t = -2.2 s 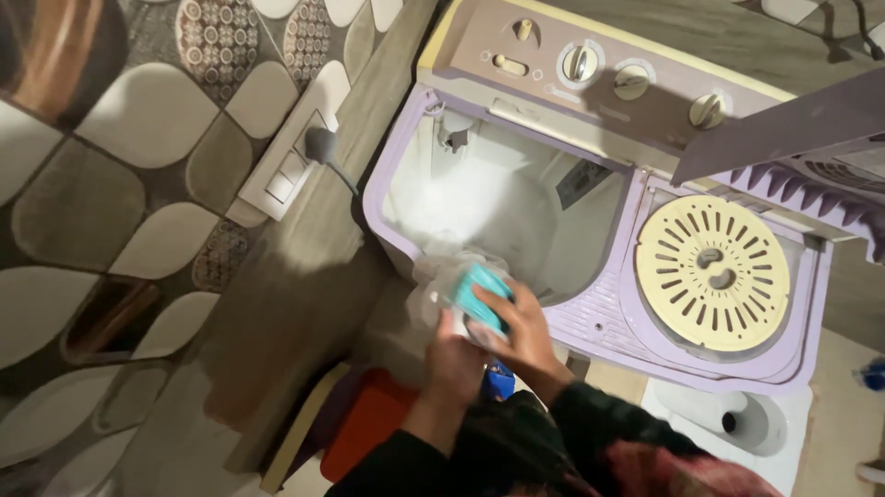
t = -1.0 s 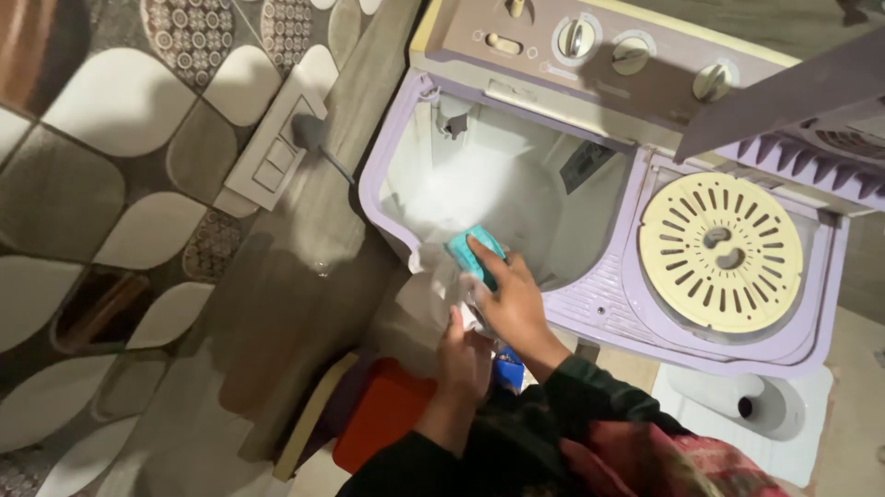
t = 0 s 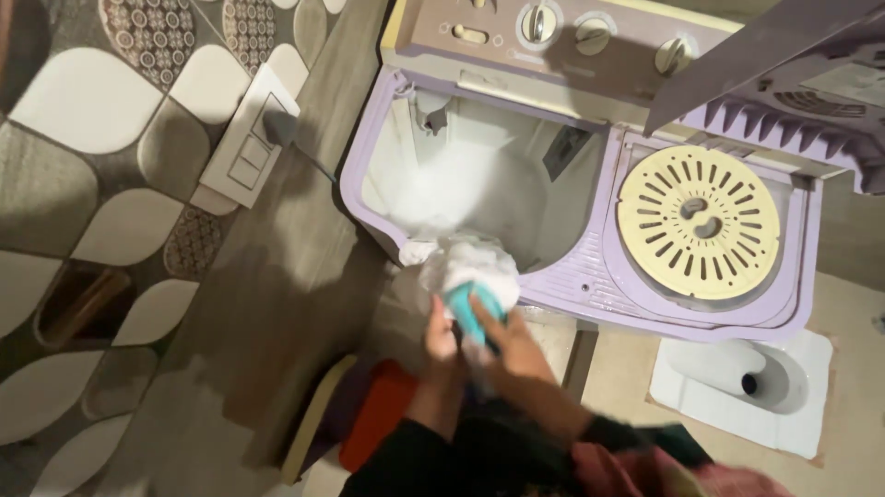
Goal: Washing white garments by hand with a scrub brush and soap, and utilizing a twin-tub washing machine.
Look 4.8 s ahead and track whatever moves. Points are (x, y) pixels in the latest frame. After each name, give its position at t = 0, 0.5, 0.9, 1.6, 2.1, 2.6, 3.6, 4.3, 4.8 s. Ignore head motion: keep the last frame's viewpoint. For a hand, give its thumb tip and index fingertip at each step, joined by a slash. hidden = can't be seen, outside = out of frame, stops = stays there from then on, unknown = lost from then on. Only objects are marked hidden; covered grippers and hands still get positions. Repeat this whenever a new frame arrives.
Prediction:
turquoise scrub brush: (474, 312) (539, 351) (554, 357) (589, 345) (584, 353) (579, 354) (475, 288) (507, 296) (493, 269)
wet white garment: (460, 269) (463, 278) (464, 281) (473, 284) (475, 290) (479, 289) (471, 268) (463, 275) (454, 274)
left hand: (437, 296)/(473, 279) (424, 295)/(453, 269) (425, 299)/(463, 273) (420, 289)/(451, 269) (422, 306)/(456, 290) (468, 324)/(483, 304) (485, 321)/(487, 294) (490, 313)/(500, 293) (496, 314)/(498, 291)
right hand: (474, 333)/(481, 284) (534, 363)/(538, 322) (567, 330)/(523, 326) (620, 337)/(586, 316) (611, 345)/(577, 330) (600, 339)/(571, 327) (470, 319)/(470, 271) (489, 319)/(494, 276) (487, 296)/(494, 250)

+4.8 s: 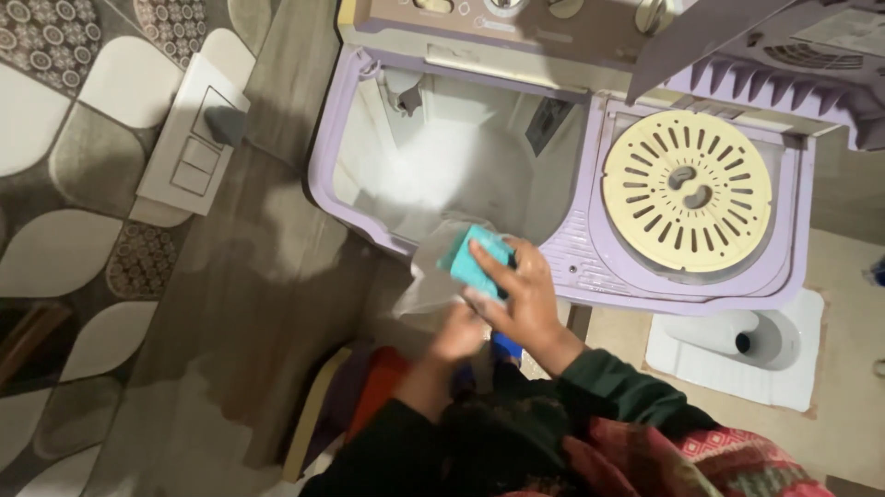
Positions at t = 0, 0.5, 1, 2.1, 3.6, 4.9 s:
turquoise scrub brush: (481, 262) (489, 267) (495, 284) (586, 283) (603, 316) (608, 331)
wet white garment: (442, 265) (444, 268) (446, 262) (475, 273) (487, 275) (477, 279)
left hand: (489, 303)/(489, 279) (501, 311)/(502, 285) (485, 302)/(493, 284) (460, 314)/(468, 299) (465, 298)/(451, 278) (453, 311)/(465, 317)
right hand: (476, 290)/(480, 242) (481, 302)/(484, 258) (481, 308)/(485, 265) (584, 306)/(596, 266) (645, 295)/(600, 279) (643, 312)/(602, 297)

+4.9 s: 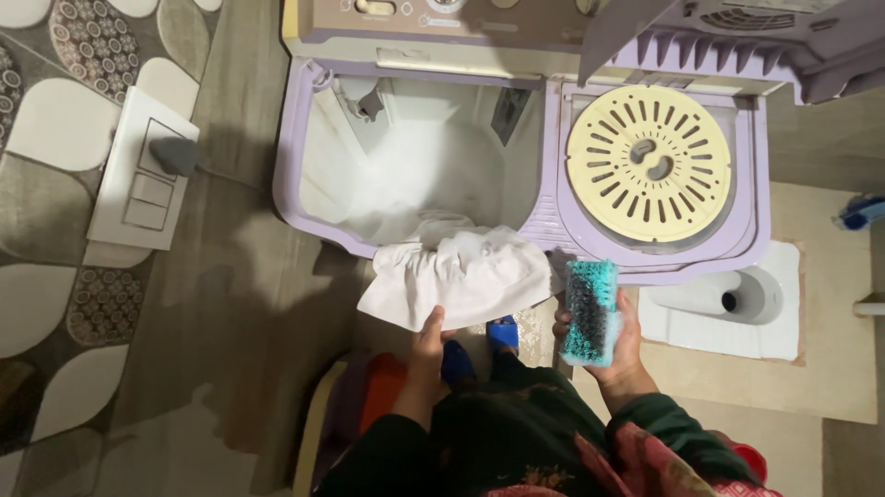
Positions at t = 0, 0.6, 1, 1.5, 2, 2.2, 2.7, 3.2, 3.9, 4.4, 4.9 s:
turquoise scrub brush: (589, 312) (590, 315) (590, 315) (594, 316) (599, 318) (602, 318) (581, 323) (581, 291) (651, 240) (678, 312) (693, 404)
wet white garment: (458, 276) (458, 276) (459, 275) (456, 274) (453, 276) (454, 277) (451, 278) (454, 275) (516, 269) (528, 255) (528, 255)
left hand: (438, 311)/(451, 315) (438, 310)/(447, 306) (439, 308)/(446, 304) (433, 308)/(443, 300) (428, 308)/(441, 299) (425, 309)/(438, 298) (412, 312)/(420, 293) (404, 305)/(414, 287) (512, 341)/(528, 340) (490, 330)/(515, 337) (521, 355)/(532, 352)
right hand: (621, 288)/(579, 279) (621, 290)/(574, 285) (625, 290)/(575, 282) (627, 296)/(578, 284) (630, 306)/(583, 292) (631, 306)/(585, 292) (613, 304)/(553, 290) (614, 275)/(572, 257) (678, 220)/(644, 214) (727, 298)/(667, 278) (726, 403)/(682, 381)

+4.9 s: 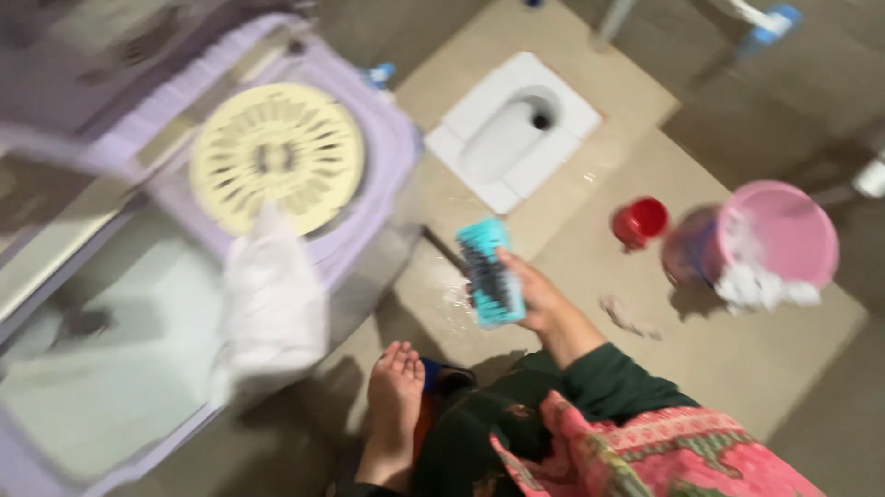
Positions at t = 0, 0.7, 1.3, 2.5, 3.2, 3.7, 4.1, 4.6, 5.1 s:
turquoise scrub brush: (489, 272) outside (874, 308) outside (759, 308) (498, 430) (345, 399) (360, 395) (356, 417)
wet white garment: (274, 301) (274, 301) (274, 301) (274, 301) (274, 301) (274, 301) (274, 301) (274, 301) (276, 319)
white soap bar: hidden hidden outside outside outside (613, 314) (376, 330) (276, 298) (253, 299)
left hand: (388, 357)/(396, 344) (717, 327)/(722, 327) outside/(884, 281) outside/(878, 271) (713, 286)/(746, 274) (445, 450)/(450, 414) (295, 425)/(308, 399) (307, 401)/(325, 377) (300, 419)/(318, 376)
right hand: (502, 249)/(472, 264) outside/(875, 359) outside/(848, 294) outside (856, 223)/(831, 213) (558, 276)/(530, 259) (402, 287)/(378, 274) (334, 263)/(319, 265) (319, 297)/(280, 292)

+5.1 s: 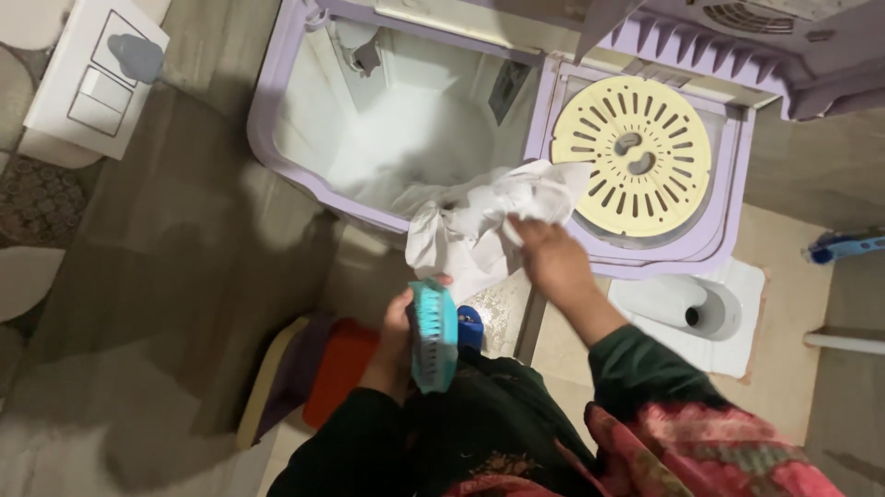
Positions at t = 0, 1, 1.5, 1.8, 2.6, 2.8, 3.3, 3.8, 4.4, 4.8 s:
turquoise scrub brush: (433, 335) (407, 331) (420, 345) (417, 345) (409, 335) (411, 336) (420, 332) (435, 329) (426, 327) (424, 327)
white soap bar: (549, 223) (517, 181) hidden hidden hidden hidden hidden hidden hidden hidden
left hand: (408, 289)/(444, 281) (373, 279)/(410, 275) (392, 299)/(429, 290) (388, 300)/(423, 291) (386, 282)/(420, 305) (388, 283)/(418, 302) (390, 281)/(420, 296) (397, 287)/(425, 284) (391, 286)/(422, 285) (389, 286)/(420, 287)
right hand: (526, 252)/(513, 216) (514, 203)/(532, 163) (467, 270)/(476, 229) (478, 244)/(484, 208) (496, 263)/(471, 222) (503, 258)/(480, 216) (521, 265)/(487, 236) (458, 277)/(437, 247) (472, 294)/(440, 267) (460, 299)/(437, 265)

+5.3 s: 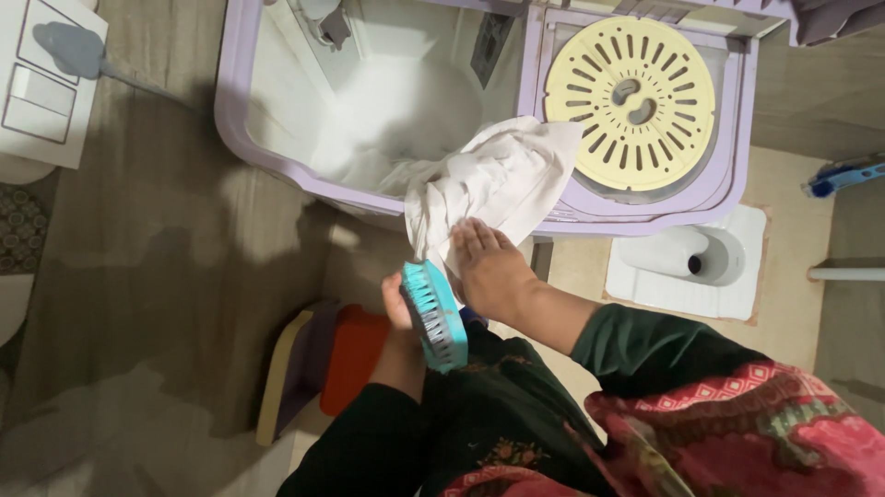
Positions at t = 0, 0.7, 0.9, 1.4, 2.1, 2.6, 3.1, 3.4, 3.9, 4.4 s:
right hand: (458, 276)/(462, 228) (512, 236)/(479, 218) (527, 218)/(499, 192) (530, 239)/(504, 218) (541, 213)/(528, 186) (553, 185)/(551, 163) (500, 244)/(493, 232) (451, 275)/(463, 268) (454, 271)/(463, 261) (460, 284)/(459, 265)

